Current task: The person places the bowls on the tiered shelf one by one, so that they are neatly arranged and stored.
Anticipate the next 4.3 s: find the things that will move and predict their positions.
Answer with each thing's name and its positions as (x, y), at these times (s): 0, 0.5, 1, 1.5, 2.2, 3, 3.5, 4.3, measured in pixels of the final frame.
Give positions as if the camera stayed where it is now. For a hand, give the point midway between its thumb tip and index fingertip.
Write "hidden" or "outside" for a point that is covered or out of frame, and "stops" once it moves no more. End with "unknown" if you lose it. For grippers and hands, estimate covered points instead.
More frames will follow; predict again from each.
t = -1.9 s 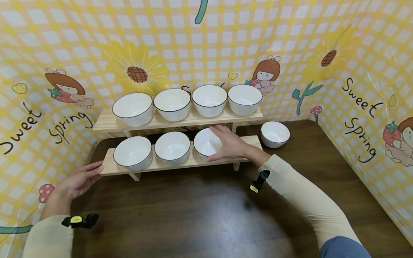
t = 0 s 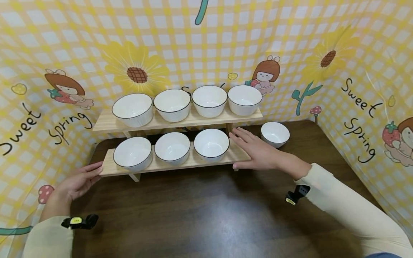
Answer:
right hand: (224, 149) (238, 148) (253, 143) (262, 135) (270, 128) (271, 127) (267, 130) (264, 130)

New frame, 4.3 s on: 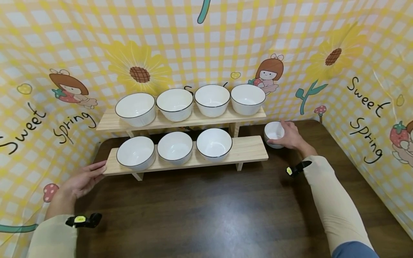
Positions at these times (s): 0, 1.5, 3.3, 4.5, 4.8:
white bowl with dark rim: (277, 135) (281, 136) (282, 139) (263, 143) (258, 144)
right hand: (267, 130) (271, 131) (272, 136) (253, 141) (248, 141)

